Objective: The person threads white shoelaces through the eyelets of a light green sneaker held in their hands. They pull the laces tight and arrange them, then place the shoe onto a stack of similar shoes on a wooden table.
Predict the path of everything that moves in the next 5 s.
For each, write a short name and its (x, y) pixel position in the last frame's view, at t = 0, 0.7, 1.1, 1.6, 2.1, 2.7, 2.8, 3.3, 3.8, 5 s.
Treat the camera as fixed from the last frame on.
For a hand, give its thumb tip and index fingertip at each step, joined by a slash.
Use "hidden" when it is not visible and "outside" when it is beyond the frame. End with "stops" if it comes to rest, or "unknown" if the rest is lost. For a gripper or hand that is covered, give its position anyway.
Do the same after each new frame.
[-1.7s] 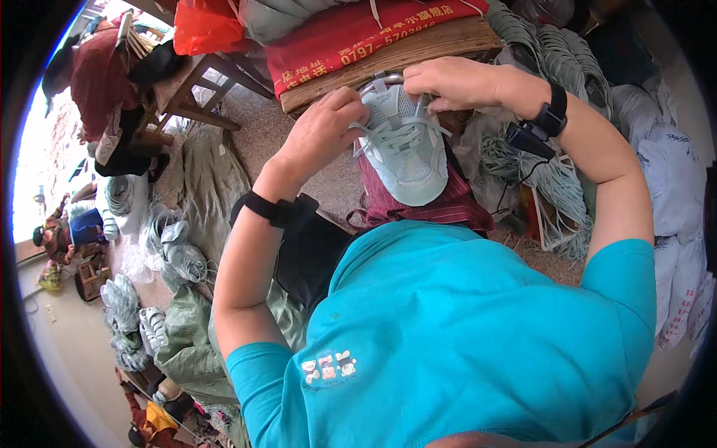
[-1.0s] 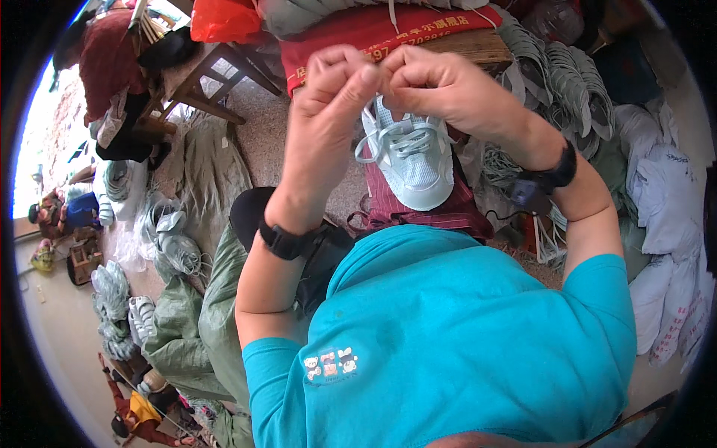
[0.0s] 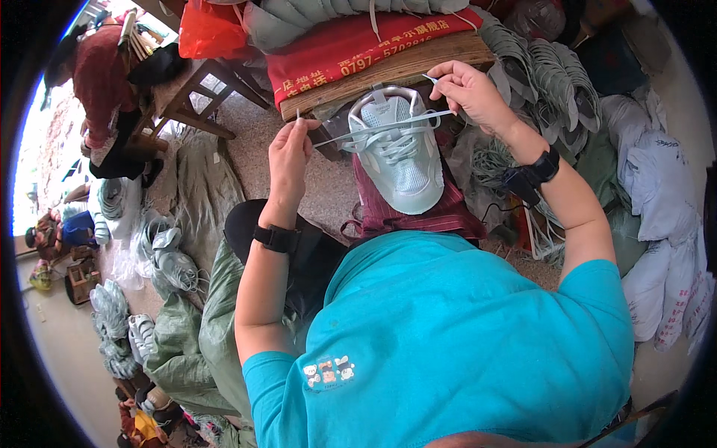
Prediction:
pale shoelace: (390, 130) (383, 143) (375, 146) (391, 129) (396, 135) (396, 136) (395, 136) (396, 136) (391, 137) (392, 145)
left hand: (300, 120)/(317, 123) (351, 81)/(382, 86) (301, 75)/(335, 71) (292, 117)/(309, 119) (351, 141)/(352, 147) (357, 139)/(349, 139) (351, 129)/(347, 115) (364, 127)/(357, 128) (322, 134)/(330, 142) (336, 180)/(334, 175)
right hand: (437, 84)/(428, 76) (373, 10)/(363, 15) (359, 120)/(349, 120) (447, 65)/(437, 74) (427, 116)/(435, 122) (426, 108)/(423, 96) (423, 114)/(415, 99) (405, 111)/(420, 113) (397, 91)/(397, 84) (406, 112)/(400, 103)

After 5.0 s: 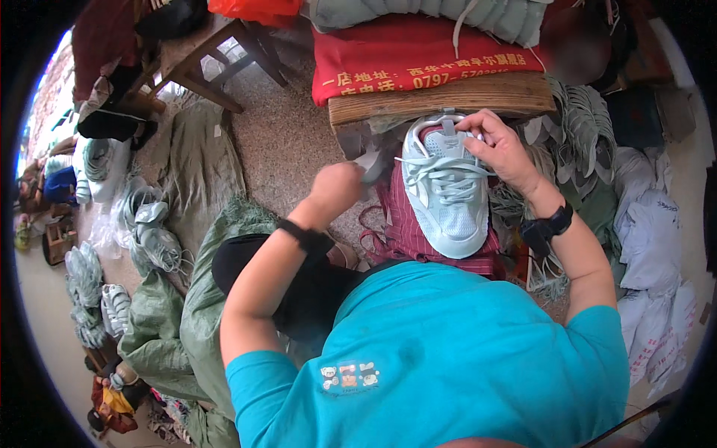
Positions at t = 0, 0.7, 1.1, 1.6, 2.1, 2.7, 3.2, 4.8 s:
light green sneaker upper: (446, 187) (474, 270) (474, 270) (474, 270) (479, 246) (529, 214) (500, 245) hidden
light green sneaker upper: (370, 166) (338, 200) (438, 146) (454, 162) (411, 113) (352, 66) (496, 35) (470, 205)
pale shoelace: (444, 175) (444, 175) (444, 175) (444, 175) (444, 175) (530, 174) (507, 219) hidden
left hand: (358, 186)/(356, 180) (420, 236)/(434, 225) (384, 224)/(396, 205) (429, 118)/(407, 75) (342, 79)/(332, 54) (291, 71)/(318, 42) outside (439, 157)/(415, 107)
right hand: (465, 143)/(459, 130) (341, 232)/(378, 220) (478, 127)/(451, 122) (488, 147)/(468, 145) (471, 114)/(464, 97) (537, 132)/(507, 104) (478, 153)/(462, 128) (485, 125)/(490, 88)

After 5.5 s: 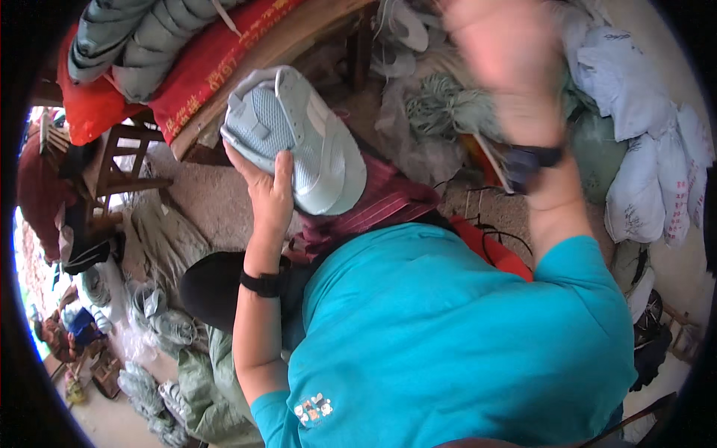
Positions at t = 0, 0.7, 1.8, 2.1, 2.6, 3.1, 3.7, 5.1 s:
light green sneaker upper: (295, 140) (295, 133) (304, 127) (304, 127) (304, 127) (304, 127) (304, 127) (293, 128)
pale shoelace: hidden hidden hidden hidden hidden (461, 130) (378, 122) (304, 132)
left hand: (285, 152)/(225, 139) (280, 152)/(224, 134) (210, 300)/(164, 252) (293, 221)/(277, 194) (272, 202)/(274, 186) (279, 201)/(281, 190) (333, 206)/(316, 148) (299, 157)/(287, 144)
right hand: (413, 17)/(398, 10) (372, 197)/(359, 183) (439, 142)/(443, 145) (419, 141)/(420, 138) (464, 129)/(466, 126) (456, 138)/(462, 136) (392, 137)/(392, 134) (317, 125)/(314, 120)

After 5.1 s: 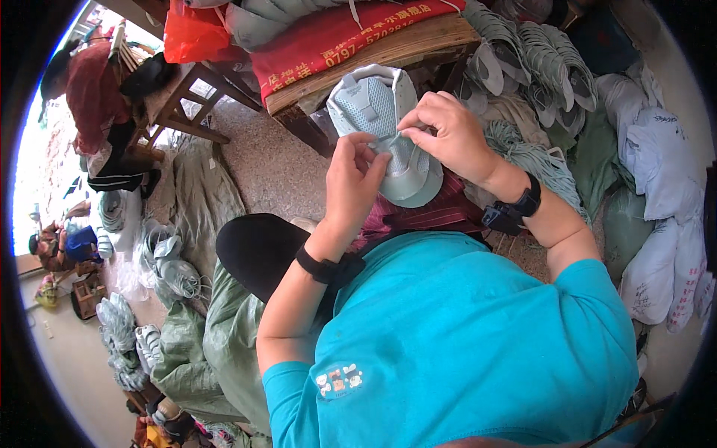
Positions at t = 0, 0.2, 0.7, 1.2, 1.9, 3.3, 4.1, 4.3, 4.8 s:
pale shoelace: (398, 134) (395, 138) (402, 136) (398, 133) (393, 137) (345, 162) (430, 142) (429, 142) (401, 139)
left hand: (383, 155)/(376, 141) (386, 158)/(379, 140) (387, 162)/(383, 143) (388, 162)/(382, 140) (390, 164)/(378, 143) (162, 289)/(162, 289) (344, 150)/(353, 147) (362, 157)/(370, 161) (370, 155)/(376, 170)
right hand: (411, 132)/(410, 127) (411, 134)/(413, 128) (409, 136)/(411, 128) (405, 135)/(406, 128) (395, 138)/(398, 132) (455, 154)/(457, 151) (565, 155)/(561, 153) (563, 162)/(559, 161) (443, 117)/(437, 119)

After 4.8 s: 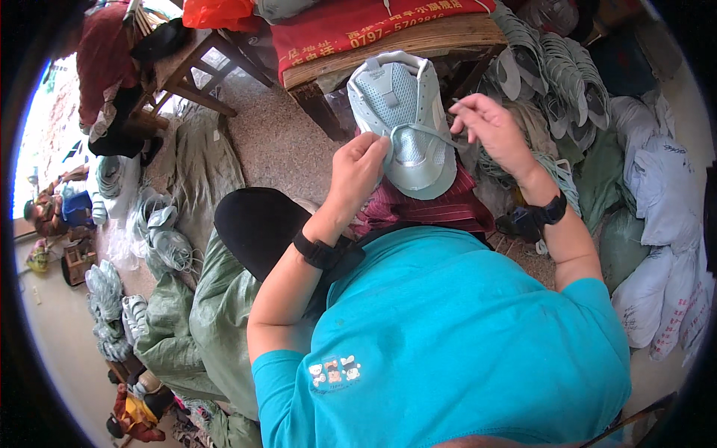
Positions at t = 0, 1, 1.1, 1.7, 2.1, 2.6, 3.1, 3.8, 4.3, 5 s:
pale shoelace: (417, 129) (374, 171) (373, 171) (430, 130) (419, 129) (430, 128) (419, 121) (394, 122) (383, 129) (363, 56)
left hand: (384, 141)/(389, 156) (379, 137)/(373, 129) (380, 136)/(372, 129) (403, 99)/(400, 110) (391, 102)/(391, 103) (401, 122)/(405, 111) (387, 102)/(388, 104) (392, 89)/(371, 62) (373, 99)/(371, 76) (345, 150)/(366, 210)
right hand: (462, 112)/(454, 114) (415, 126)/(425, 123) (414, 125)/(423, 122) (424, 114)/(437, 119) (423, 111)/(416, 95) (433, 125)/(436, 105) (407, 84)/(415, 93) (397, 84)/(388, 81) (379, 92)/(374, 92) outside

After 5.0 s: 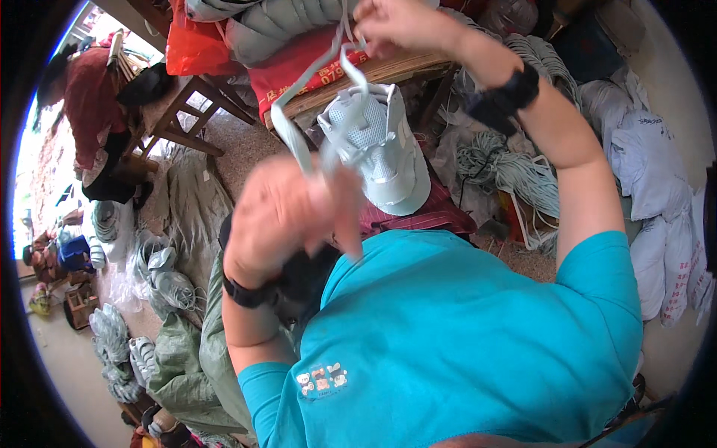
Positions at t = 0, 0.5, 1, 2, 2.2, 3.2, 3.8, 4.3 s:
pale shoelace: (330, 101) (345, 141) (328, 111) (366, 146) (368, 149) (377, 145) (374, 146) (380, 144)
left hand: (318, 194)/(344, 235) (294, 99)/(327, 125) (223, 73)/(239, 143) (165, 196)/(163, 195) (147, 216)/(146, 207) (353, 157)/(365, 179) (358, 154)/(352, 161) (347, 157)/(347, 137)
right hand: (357, 26)/(357, 31) (401, 149)/(397, 141) (401, 150)/(396, 144) (510, 69)/(505, 69) (574, 108)/(569, 105) (400, 136)/(403, 134) (408, 139)/(392, 121) (406, 131)/(396, 121)

